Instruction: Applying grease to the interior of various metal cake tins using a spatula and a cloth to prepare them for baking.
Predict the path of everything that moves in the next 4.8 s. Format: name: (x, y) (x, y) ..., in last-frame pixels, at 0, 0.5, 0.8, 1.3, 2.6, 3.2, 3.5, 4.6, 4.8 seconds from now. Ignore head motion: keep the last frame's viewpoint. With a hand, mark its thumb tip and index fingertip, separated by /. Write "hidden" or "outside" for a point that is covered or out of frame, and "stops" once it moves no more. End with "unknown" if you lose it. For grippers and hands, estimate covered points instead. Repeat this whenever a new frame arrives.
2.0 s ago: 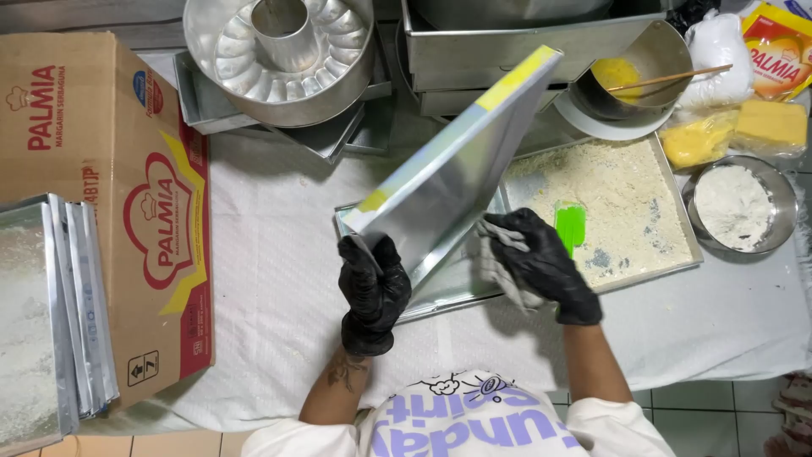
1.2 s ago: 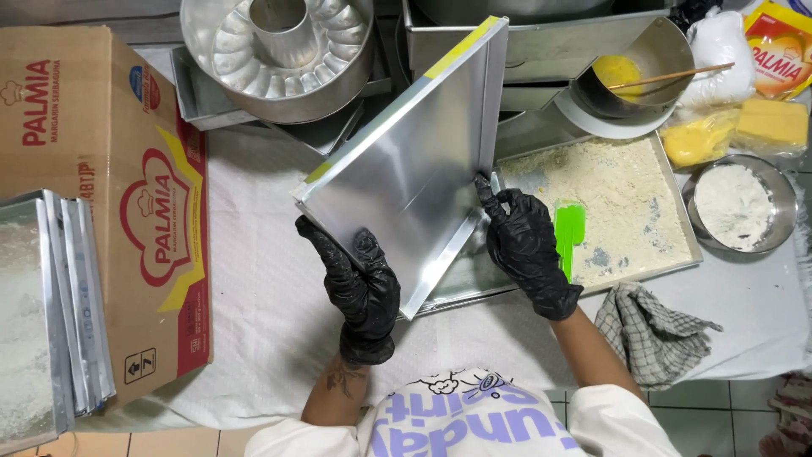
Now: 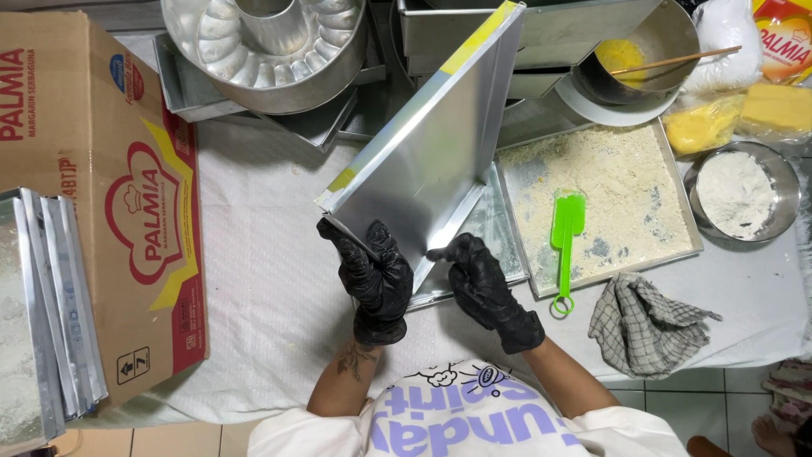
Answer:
rectangular metal baking tray: (425, 152) (382, 155) (353, 163) (388, 181) (391, 121) (59, 61) (64, 62) (101, 78) (101, 78)
rectangular metal baking tray: (482, 235) (482, 235) (482, 235) (482, 235) (482, 235) (482, 235) (482, 235) (429, 230) (427, 234)
green spatula: (566, 239) (566, 239) (566, 239) (566, 239) (566, 239) (566, 239) (566, 239) (569, 221) (591, 213)
left hand: (380, 222)/(339, 224) (337, 230)/(281, 241) (312, 224)/(252, 234) (342, 212)/(284, 209) (354, 194)/(347, 170) (220, 121)/(181, 119) (175, 137)/(156, 131) (332, 195)/(320, 178) (334, 205)/(321, 186)
right hand: (448, 266)/(446, 248) (467, 240)/(453, 239) (511, 219)/(517, 206) (518, 196)/(525, 187) (510, 191)/(523, 167) (469, 203)/(476, 155) (507, 201)/(512, 168) (557, 239)/(582, 230) (590, 238)/(610, 210)

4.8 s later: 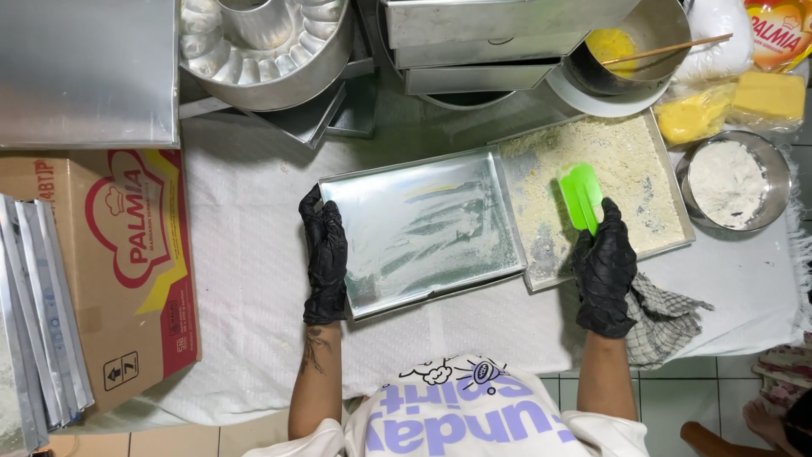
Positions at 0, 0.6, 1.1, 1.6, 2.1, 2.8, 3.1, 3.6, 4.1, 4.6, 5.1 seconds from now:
rectangular metal baking tray: (420, 231) (407, 239) (404, 218) (406, 211) (419, 216) (423, 218) (430, 217) (433, 221) (412, 213) (416, 207) (419, 214)
green spatula: (585, 207) (416, 178) (430, 185) (444, 180) (458, 167) (419, 172) (385, 197) (384, 184) (396, 211) (376, 232) (376, 205)
left hand: (325, 203)/(310, 184) (337, 229)/(347, 198) (336, 213)/(345, 184) (335, 211)/(346, 183) (350, 224)/(350, 206) (350, 224)/(351, 199) (351, 225)/(352, 200) (352, 217)/(353, 194) (345, 206)/(341, 176) (349, 207)/(348, 175) (336, 205)/(336, 181)
right hand: (585, 230)/(605, 202) (431, 200)/(432, 174) (449, 222)/(442, 191) (460, 219)/(455, 186) (475, 193)/(476, 160) (433, 197)/(436, 173) (406, 231)/(405, 200) (404, 219)/(400, 181) (413, 226)/(409, 185) (396, 247)/(387, 213) (386, 225)/(387, 203)

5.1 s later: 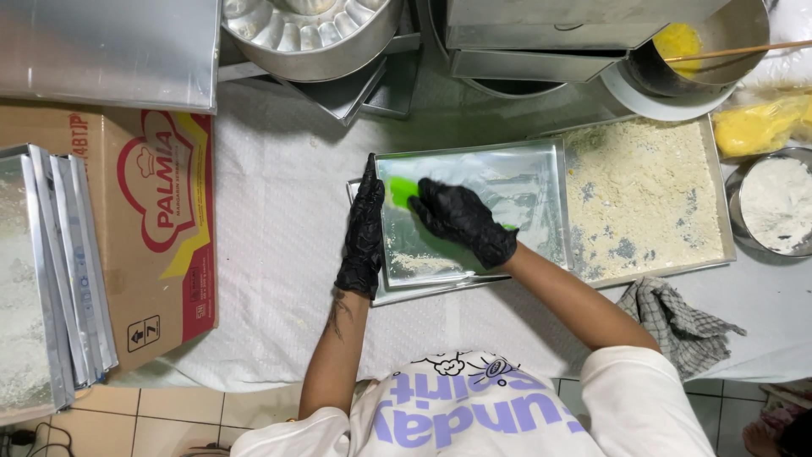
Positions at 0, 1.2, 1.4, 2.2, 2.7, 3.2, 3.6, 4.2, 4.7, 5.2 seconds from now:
rectangular metal baking tray: (469, 215) (472, 213) (471, 209) (472, 208) (474, 209) (475, 209) (476, 209) (478, 208) (479, 210) (478, 201)
green spatula: (407, 193) (400, 169) (396, 207) (434, 158) (417, 240) (409, 259) (424, 257) (653, 170) (418, 159) (483, 154)
left hand: (364, 188)/(365, 163) (378, 188)/(381, 164) (379, 189)/(382, 165) (388, 176)/(376, 152) (380, 175)/(373, 155) (377, 177)/(372, 160) (374, 177)/(370, 160) (386, 181)/(376, 155) (383, 173)/(380, 155) (386, 170)/(375, 150)
right hand: (413, 213)/(416, 190) (415, 193)/(415, 162) (410, 212)/(412, 193) (447, 190)/(446, 153) (430, 224)/(434, 215) (416, 252)/(429, 266) (434, 251)/(437, 235) (631, 177)/(659, 172) (423, 165)/(435, 146) (489, 182)/(498, 147)

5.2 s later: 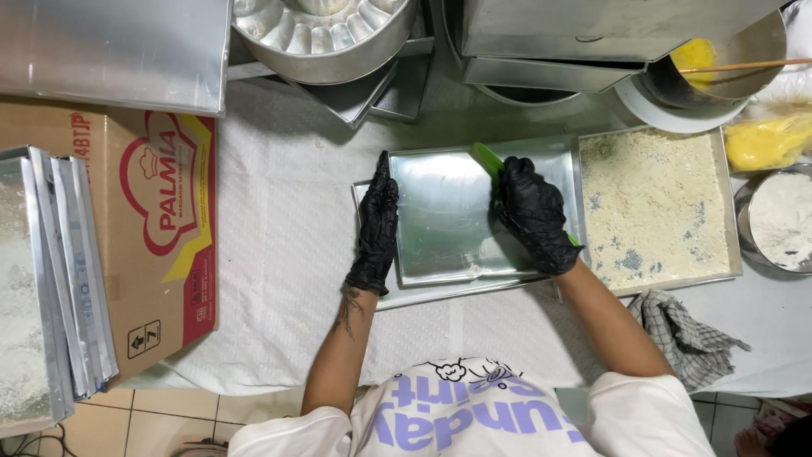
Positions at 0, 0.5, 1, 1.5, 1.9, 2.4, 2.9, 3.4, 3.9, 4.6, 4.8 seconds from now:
rectangular metal baking tray: (486, 212) (482, 217) (477, 215) (481, 218) (480, 218) (430, 194) (468, 212) (466, 211) (466, 209) (453, 206) (455, 202)
green spatula: (491, 164) (435, 160) (413, 241) (448, 197) (463, 263) (630, 199) (438, 188) (449, 180) (450, 177) (510, 138) (463, 161)
left hand: (394, 178)/(382, 157) (388, 180)/(378, 160) (388, 176)/(374, 157) (385, 177)/(378, 159) (401, 173)/(384, 155) (341, 185)/(309, 147) (407, 195)/(382, 171) (409, 205)/(385, 184) (401, 216)/(374, 172) (394, 207)/(367, 180) (396, 200)/(367, 172)
right hand: (496, 191)/(507, 157) (445, 180)/(450, 152) (425, 253)/(425, 236) (466, 225)/(459, 191) (492, 268)/(483, 238) (649, 211)/(659, 192) (447, 227)/(462, 204) (455, 218)/(463, 190) (459, 212)/(466, 182) (497, 172)/(510, 154) (472, 195)/(474, 174)

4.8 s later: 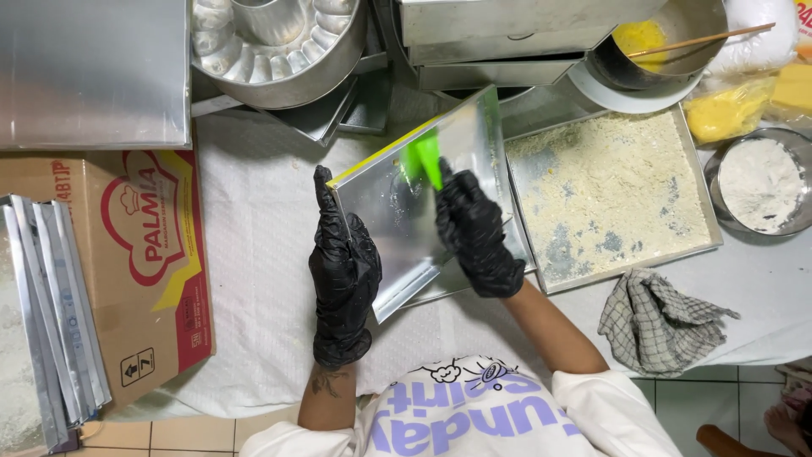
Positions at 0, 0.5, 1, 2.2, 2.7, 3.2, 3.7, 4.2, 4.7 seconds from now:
rectangular metal baking tray: (416, 201) (411, 199) (409, 197) (411, 200) (408, 202) (404, 208) (411, 198) (408, 190) (408, 178)
green spatula: (428, 163) (483, 120) (461, 155) (519, 194) (480, 233) (469, 163) (452, 125) (427, 152) (408, 219)
left hand: (360, 205)/(327, 182) (366, 214)/(341, 190) (361, 212)/(335, 190) (349, 225)/(317, 208) (323, 273)/(258, 252) (365, 254)/(332, 207) (371, 210)/(334, 182) (375, 207)/(338, 178) (375, 201)/(335, 173)
right hand: (441, 194)/(440, 174) (477, 157)/(482, 143) (455, 197)/(459, 176) (510, 194)/(493, 206) (479, 225)/(478, 215) (466, 166)/(481, 147) (446, 156)/(448, 144) (435, 195)/(440, 177) (423, 244)/(426, 225)

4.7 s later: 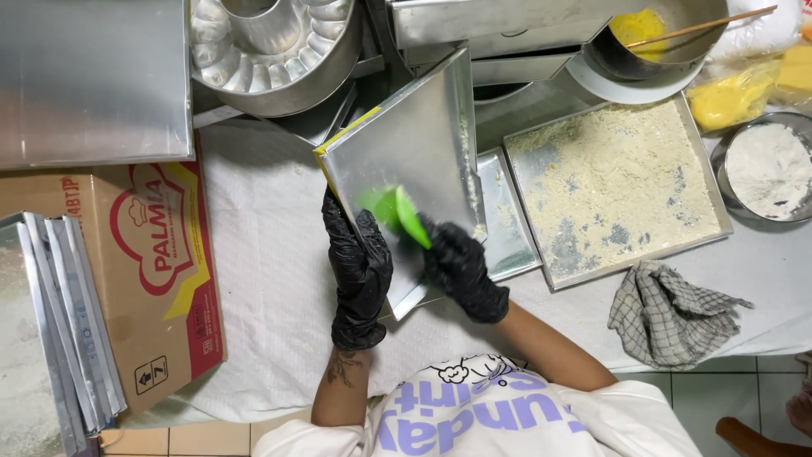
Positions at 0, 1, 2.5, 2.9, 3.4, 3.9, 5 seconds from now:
rectangular metal baking tray: (406, 178) (452, 162) (508, 225) (470, 233) (461, 231) (464, 216) (459, 216)
green spatula: (409, 218) (488, 208) (508, 284) stops
gray checkered cloth: (672, 315) (672, 315) (672, 315) (672, 315) (687, 286) (432, 193) (424, 223)
left hand: (374, 202)/(334, 176) (403, 239)/(374, 214) (346, 214)/(337, 180) (374, 222)/(370, 200) (377, 207)/(357, 186) (372, 200)/(360, 177) (361, 193)/(357, 177)
right hand: (426, 243)/(429, 224) (481, 214)/(483, 227) (622, 266)/(632, 223) (612, 253)/(602, 219) (704, 297)/(721, 252) (395, 218)/(399, 174) (390, 230)/(392, 213)

